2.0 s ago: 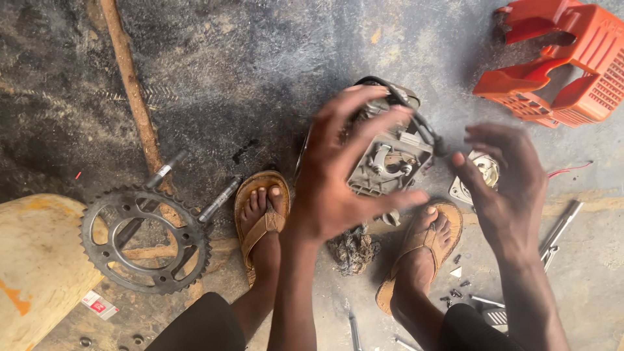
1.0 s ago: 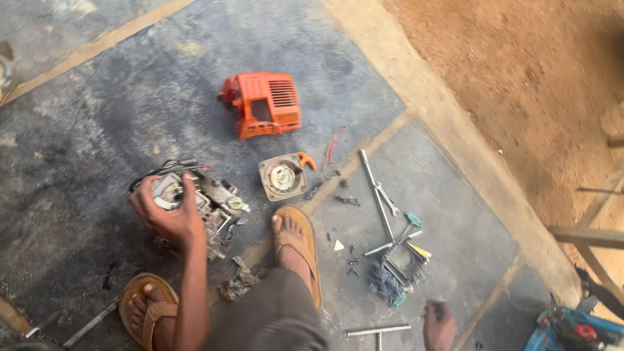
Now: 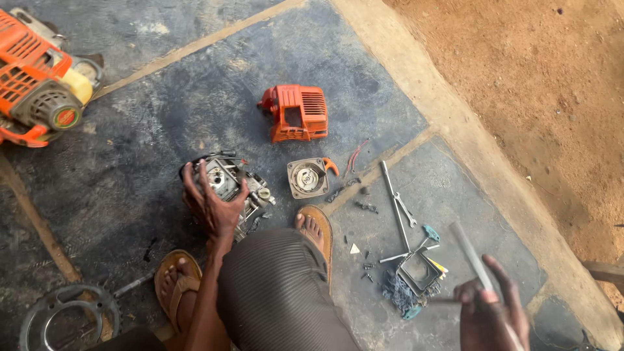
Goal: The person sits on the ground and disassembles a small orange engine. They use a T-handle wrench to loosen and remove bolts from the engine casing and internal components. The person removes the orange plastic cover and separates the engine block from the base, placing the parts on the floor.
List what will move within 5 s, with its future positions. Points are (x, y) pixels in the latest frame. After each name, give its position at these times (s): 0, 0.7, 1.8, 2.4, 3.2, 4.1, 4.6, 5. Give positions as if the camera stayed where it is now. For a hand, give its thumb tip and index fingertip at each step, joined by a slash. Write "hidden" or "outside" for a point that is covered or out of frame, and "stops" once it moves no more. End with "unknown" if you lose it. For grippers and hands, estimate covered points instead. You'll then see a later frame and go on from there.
steel T-handle wrench: (480, 288) (309, 206) (246, 216) (258, 202) (261, 185) (256, 194) (264, 190) (274, 195)
left hand: (243, 181)/(199, 161) (259, 186)/(211, 161) (259, 188)/(211, 159) (258, 186)/(210, 158) (252, 179)/(203, 154) (257, 174)/(206, 152) (255, 173)/(205, 148) (253, 175)/(213, 145)
right hand: (481, 291)/(482, 265) (372, 199)/(363, 207) (318, 220)/(305, 240) (300, 199)/(303, 181) (299, 167)/(307, 189) (277, 193)/(291, 206) (278, 209)/(299, 205) (271, 225)/(303, 199)

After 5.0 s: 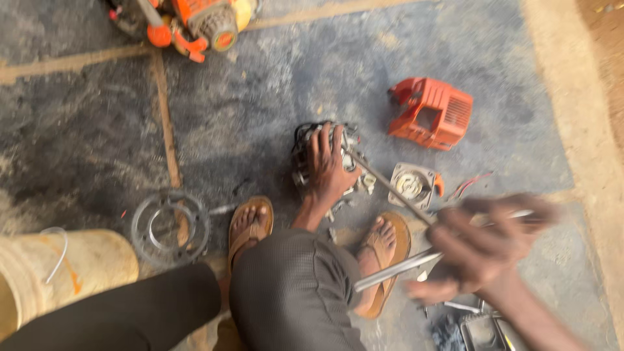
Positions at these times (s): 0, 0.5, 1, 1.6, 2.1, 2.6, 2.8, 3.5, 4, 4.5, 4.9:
steel T-handle wrench: (426, 219) (436, 200) (428, 190) (426, 190) (395, 191) (402, 197) (365, 220) (409, 169) (426, 154) (390, 168) (378, 178)
left hand: (360, 167)/(336, 125) (357, 169)/(336, 125) (355, 169)/(332, 124) (356, 168)/(335, 125) (354, 168)/(333, 123) (357, 165)/(336, 121) (358, 168)/(336, 121) (356, 171)/(334, 126) (349, 174)/(313, 130) (341, 179)/(306, 141) (339, 183)/(305, 141)
right hand: (402, 244)/(441, 229) (450, 201)/(555, 192) (448, 188)/(492, 154) (428, 198)/(431, 150) (393, 188)/(402, 195) (385, 251)/(374, 219) (430, 208)/(392, 234) (377, 161)/(379, 130) (510, 152)/(443, 166) (393, 149)/(393, 179) (353, 146)/(339, 122)

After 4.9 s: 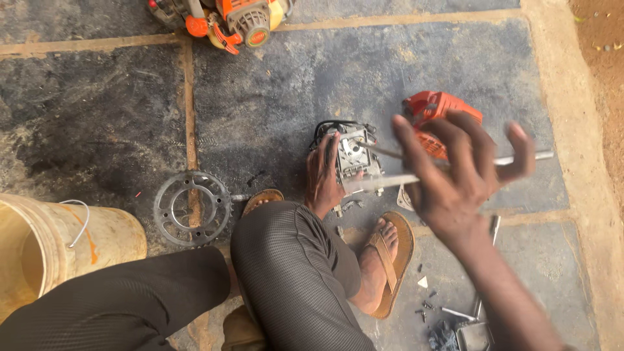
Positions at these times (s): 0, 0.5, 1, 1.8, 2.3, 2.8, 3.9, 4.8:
steel T-handle wrench: (429, 166) (442, 172) (443, 158) (435, 197) (449, 191) (443, 186) (447, 166) (450, 171)
left hand: (362, 179)/(335, 135) (361, 174)/(336, 136) (349, 186)/(327, 161) (356, 190)/(331, 162) (355, 189)/(331, 162) (356, 189)/(333, 162) (351, 187)/(333, 163) (352, 186)/(335, 162)
right hand: (406, 136)/(401, 111) (460, 164)/(439, 176) (469, 174)/(462, 139) (455, 193)/(427, 184) (428, 189)/(471, 170) (498, 173)/(456, 189) (508, 170)/(472, 171) (507, 191)/(478, 169)

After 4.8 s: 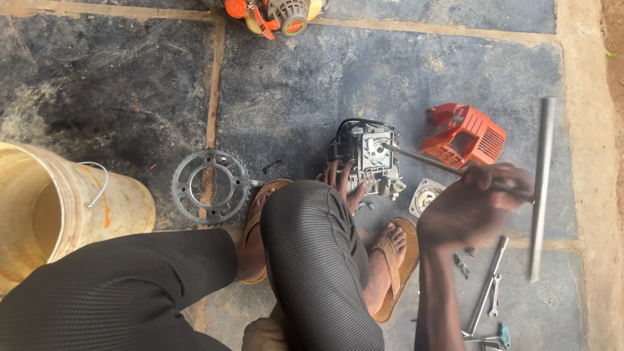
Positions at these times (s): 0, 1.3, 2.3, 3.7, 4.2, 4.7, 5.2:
steel T-handle wrench: (478, 179) (481, 174) (473, 194) (473, 196) (436, 198) (476, 200) (466, 203)
right hand: (535, 203)/(506, 180) (538, 187)/(490, 188) (540, 187)/(470, 207) (554, 233)/(474, 227) (455, 207)/(465, 184) (506, 199)/(520, 184) (487, 198)/(506, 204)

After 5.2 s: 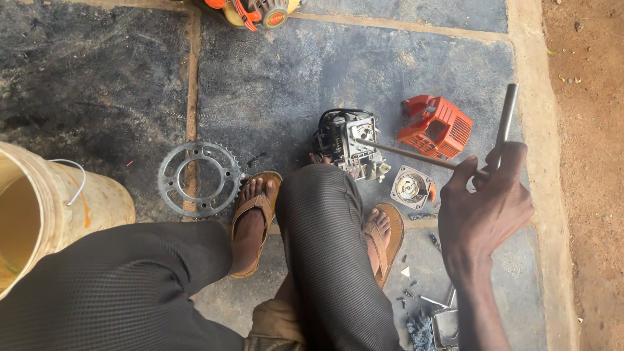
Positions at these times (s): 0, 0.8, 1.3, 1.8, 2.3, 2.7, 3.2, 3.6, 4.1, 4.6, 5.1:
steel T-handle wrench: (453, 167) (401, 156) (416, 158) (418, 161) (424, 166) (429, 146) (438, 154) (448, 149) (403, 204) (420, 168) (411, 164)
right hand: (473, 161)/(490, 164) (408, 160)/(418, 168) (432, 161)/(439, 177) (430, 168)/(433, 167) (428, 165)/(447, 180) (420, 148)/(425, 163) (406, 176)/(427, 156) (437, 155)/(492, 106) (411, 231)/(373, 218) (395, 190)/(418, 167) (419, 143)/(414, 142)

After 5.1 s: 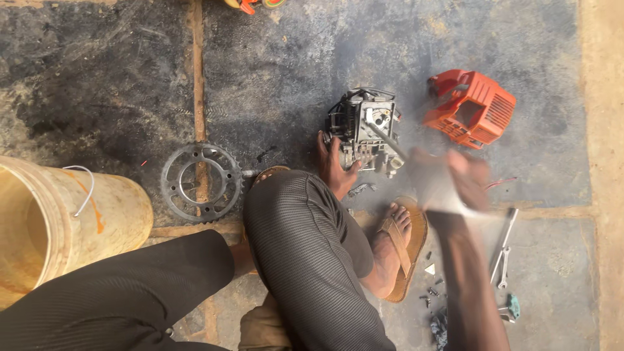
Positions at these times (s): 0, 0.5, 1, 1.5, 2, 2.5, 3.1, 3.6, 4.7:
steel T-handle wrench: (424, 174) (435, 158) (447, 151) (430, 162) (447, 147) (426, 181) (435, 161) (439, 159) (430, 175)
right hand: (434, 151)/(429, 146) (444, 185)/(423, 154) (484, 143)/(439, 166) (472, 169)/(440, 134) (444, 162)/(438, 148) (460, 149)/(409, 181) (396, 157)/(420, 146) (508, 156)/(428, 177) (476, 186)/(433, 180)

